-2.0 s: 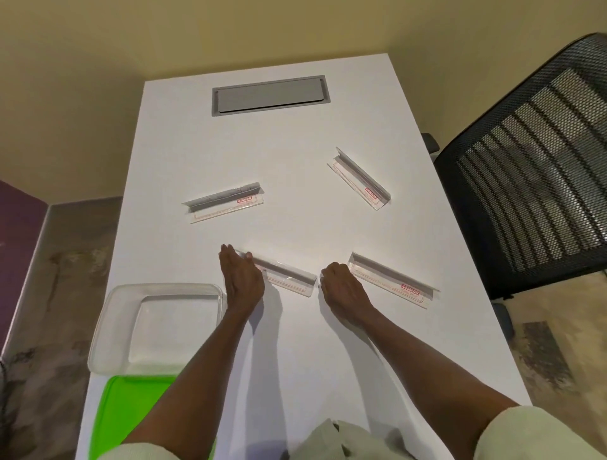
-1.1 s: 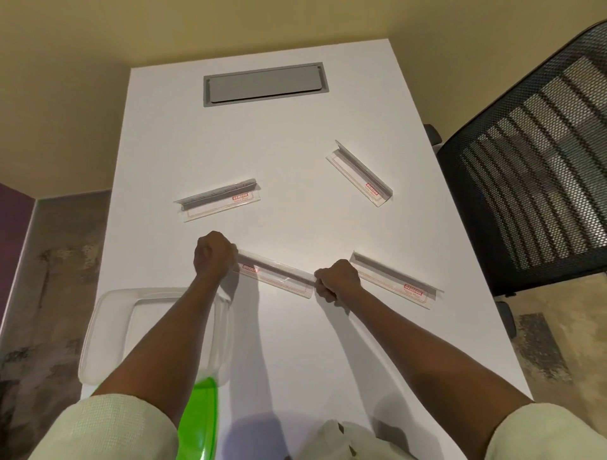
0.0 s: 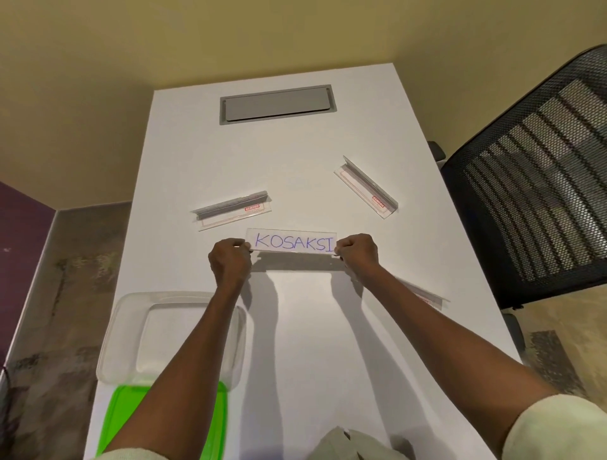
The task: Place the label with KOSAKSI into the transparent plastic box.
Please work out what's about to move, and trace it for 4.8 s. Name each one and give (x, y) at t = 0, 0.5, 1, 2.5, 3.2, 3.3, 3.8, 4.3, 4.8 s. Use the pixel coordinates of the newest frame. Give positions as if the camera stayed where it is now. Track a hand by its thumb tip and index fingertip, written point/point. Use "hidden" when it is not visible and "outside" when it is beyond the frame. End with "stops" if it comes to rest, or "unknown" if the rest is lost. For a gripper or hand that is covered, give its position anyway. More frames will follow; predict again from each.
KOSAKSI name label: (292, 242) (289, 249) (292, 257) (292, 257) (293, 256) (293, 256) (290, 254) (270, 264) (208, 305)
left hand: (243, 246)/(249, 248) (247, 261)/(247, 262) (248, 274)/(253, 273) (249, 264)/(250, 246) (253, 254)/(256, 260) (250, 258)/(255, 256) (237, 254)/(248, 246) (207, 267)/(219, 250) (140, 305)/(152, 277)
right hand: (340, 256)/(339, 256) (336, 252)/(331, 250) (341, 259)/(333, 259) (334, 255)/(329, 246) (335, 251)/(330, 247) (338, 251)/(333, 247) (334, 245)/(328, 237) (326, 253)/(319, 240) (270, 304)/(277, 301)

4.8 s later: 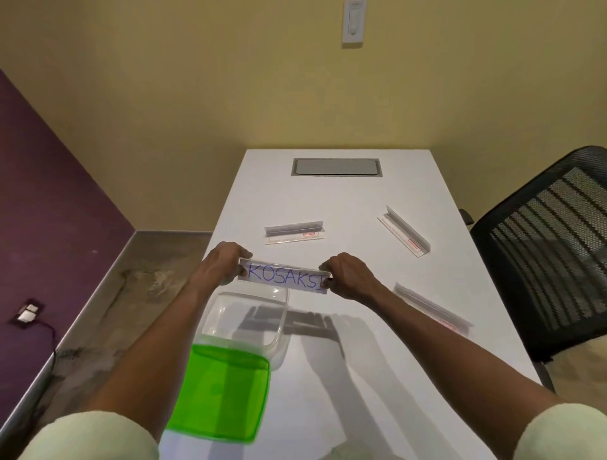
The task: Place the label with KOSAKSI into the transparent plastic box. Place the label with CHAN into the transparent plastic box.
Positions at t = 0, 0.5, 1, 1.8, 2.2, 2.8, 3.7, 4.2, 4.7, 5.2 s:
KOSAKSI name label: (284, 276) (244, 298) (239, 311) (237, 327) (235, 332) (235, 333) (242, 331) stops
left hand: (234, 270)/(244, 255) (206, 298)/(212, 279) (203, 302)/(212, 292) (203, 305)/(208, 309) (206, 306)/(212, 314) (203, 304)/(210, 306) (265, 286)/(259, 268) (333, 279)/(324, 264) (373, 270)/(376, 279) (387, 266)/(390, 267)
right hand: (329, 282)/(334, 281) (284, 304)/(292, 298) (275, 312)/(279, 303) (271, 319)/(270, 315) (266, 318)/(266, 322) (251, 321)/(260, 314) (322, 297)/(335, 302) (398, 293)/(411, 301) (459, 293)/(469, 303) (486, 307)/(490, 309)

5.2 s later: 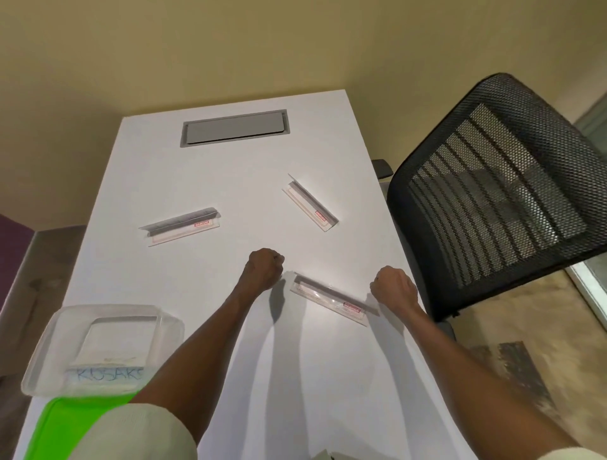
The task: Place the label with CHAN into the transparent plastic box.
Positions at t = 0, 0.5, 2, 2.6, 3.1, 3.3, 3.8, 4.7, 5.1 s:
CHAN name label: (332, 299) (334, 298) (325, 257) (319, 270) (318, 275) (318, 276) (319, 275) (319, 277) (307, 275)
left hand: (273, 262)/(270, 268) (294, 261)/(289, 274) (286, 252)/(281, 259) (281, 269)/(280, 275) (277, 278)/(273, 287) (276, 282)/(270, 289) (280, 279)/(278, 260) (279, 268)/(287, 264) (260, 269)/(271, 260)
right hand: (385, 287)/(385, 292) (385, 305)/(381, 312) (368, 267)/(374, 268) (362, 274)/(368, 282) (359, 280)/(366, 288) (359, 282)/(367, 291) (358, 281)/(360, 263) (361, 276)/(353, 270) (350, 275)/(343, 265)

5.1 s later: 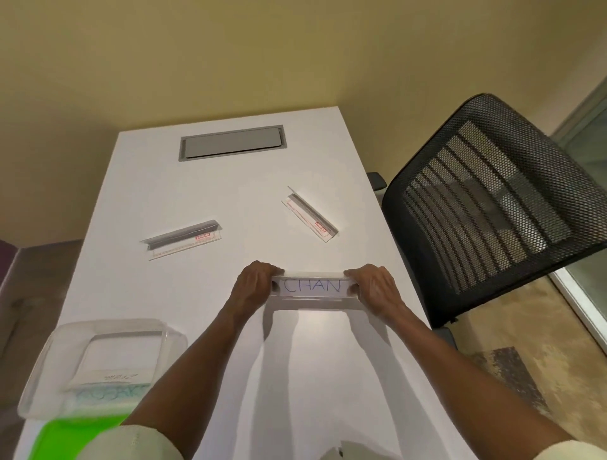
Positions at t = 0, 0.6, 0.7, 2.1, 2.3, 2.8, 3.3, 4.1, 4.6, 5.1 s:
CHAN name label: (312, 285) (264, 300) (249, 304) (80, 358) (83, 361) (97, 361) (106, 356) (105, 357) (98, 363) (98, 363)
left hand: (266, 279)/(276, 270) (209, 294)/(224, 277) (190, 297)/(208, 279) (30, 347)/(55, 331) (38, 347)/(63, 332) (57, 350)/(78, 340) (71, 346)/(86, 339) (73, 343)/(88, 335) (85, 333)/(87, 338) (119, 319)/(127, 324)
right hand: (354, 283)/(347, 273) (312, 295)/(309, 276) (299, 300)/(296, 283) (134, 352)/(137, 343) (139, 352)/(138, 351) (143, 351)/(141, 359) (138, 337)/(142, 347) (135, 337)/(138, 342) (140, 339)/(136, 348) (220, 336)/(207, 339)

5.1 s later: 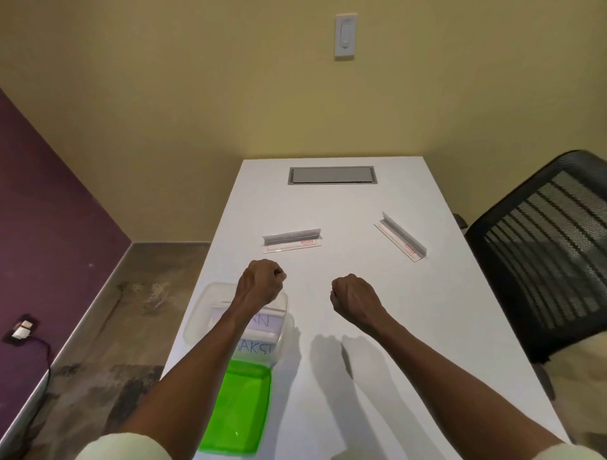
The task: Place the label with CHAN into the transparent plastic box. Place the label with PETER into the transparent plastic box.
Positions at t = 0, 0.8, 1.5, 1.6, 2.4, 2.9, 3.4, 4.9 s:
left hand: (278, 275)/(280, 281) (340, 248)/(346, 254) (351, 221)/(355, 224) (351, 221)/(354, 222) (373, 204)/(376, 208) (388, 203)/(384, 210) (385, 208)/(384, 211) (374, 238)/(372, 241)
right hand: (347, 304)/(347, 298) (433, 287)/(433, 284) (447, 270)/(450, 269) (448, 269)/(450, 268) (435, 250)/(437, 260) (432, 246)/(431, 258) (428, 245)/(426, 255) (436, 252)/(435, 256)

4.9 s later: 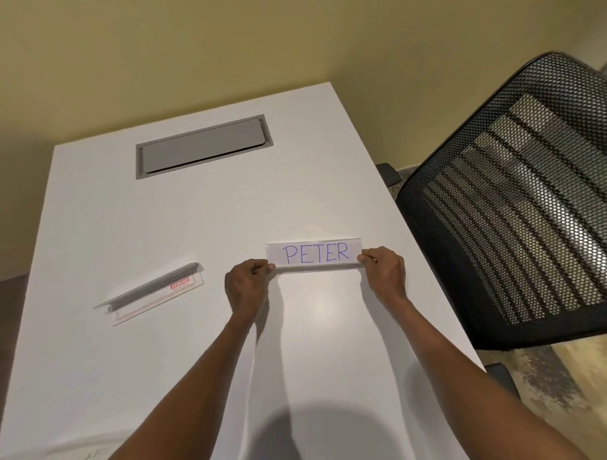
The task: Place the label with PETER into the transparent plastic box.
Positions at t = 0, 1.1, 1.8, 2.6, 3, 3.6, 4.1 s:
PETER name label: (315, 253) (314, 263) (315, 262) (314, 266) (309, 286) (271, 359) (191, 437)
left hand: (272, 263)/(271, 266) (266, 271)/(257, 253) (270, 266)/(276, 254) (265, 269)/(271, 263) (252, 291)/(260, 283) (192, 387)/(198, 377) outside/(109, 437)
right hand: (365, 258)/(363, 262) (366, 269)/(366, 246) (357, 266)/(350, 246) (365, 261)/(357, 256) (365, 277)/(356, 273) (343, 351)/(332, 333) (262, 430)/(254, 397)

